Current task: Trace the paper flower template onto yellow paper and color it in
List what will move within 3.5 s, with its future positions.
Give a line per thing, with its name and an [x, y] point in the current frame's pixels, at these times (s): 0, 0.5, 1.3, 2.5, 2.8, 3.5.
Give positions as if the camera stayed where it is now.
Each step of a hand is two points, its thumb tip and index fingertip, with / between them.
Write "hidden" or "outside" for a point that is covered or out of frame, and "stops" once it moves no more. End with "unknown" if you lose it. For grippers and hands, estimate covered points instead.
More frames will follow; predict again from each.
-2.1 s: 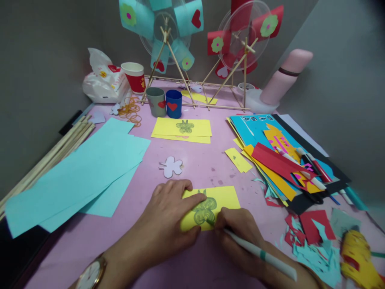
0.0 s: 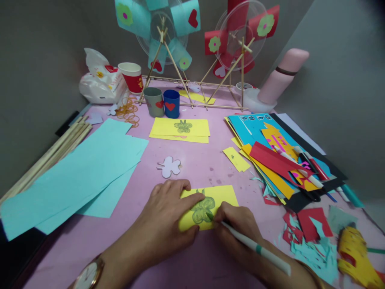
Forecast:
white marker with green tip: [249, 242] [256, 238] [259, 238] [250, 236] [265, 215] [240, 200]
left hand: [189, 221]/[205, 200] [188, 223]/[205, 198] [186, 223]/[205, 199] [187, 224]/[204, 199] [197, 229]/[203, 194] [174, 219]/[174, 199]
right hand: [221, 225]/[223, 234] [227, 222]/[230, 231] [227, 224]/[230, 234] [216, 221]/[219, 228] [232, 199]/[237, 208] [229, 185]/[224, 183]

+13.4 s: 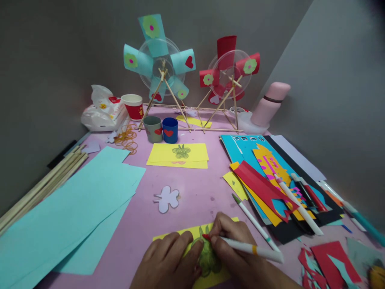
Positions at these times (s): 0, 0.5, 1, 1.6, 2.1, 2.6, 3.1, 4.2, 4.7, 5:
white marker with red tip and orange band: [244, 246] [243, 248] [243, 250] [242, 251] [251, 239] [246, 223] [244, 225] [242, 231] stops
right hand: [214, 240]/[217, 248] [212, 240]/[217, 248] [212, 240]/[217, 249] [212, 241]/[218, 250] [213, 229]/[219, 236] [217, 221]/[222, 237] [218, 227]/[222, 240] [215, 230]/[218, 241] stops

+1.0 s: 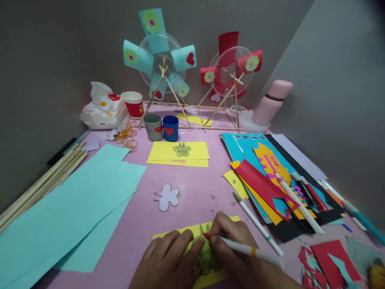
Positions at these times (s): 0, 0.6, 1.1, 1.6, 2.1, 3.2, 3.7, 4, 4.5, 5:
white marker with red tip and orange band: [244, 248] [243, 249] [252, 238] [247, 222] [245, 224] [243, 230] stops
left hand: [192, 258]/[202, 244] [190, 258]/[202, 243] [193, 259]/[202, 245] [199, 265]/[205, 244] [203, 255]/[207, 245] [199, 253]/[206, 245] [198, 253]/[206, 245] [199, 253]/[207, 246] [200, 256]/[206, 246] [198, 253]/[206, 245]
right hand: [213, 239]/[218, 247] [212, 239]/[219, 249] [214, 228]/[220, 234] [218, 219]/[222, 235] [219, 225]/[223, 239] [215, 229]/[218, 240] stops

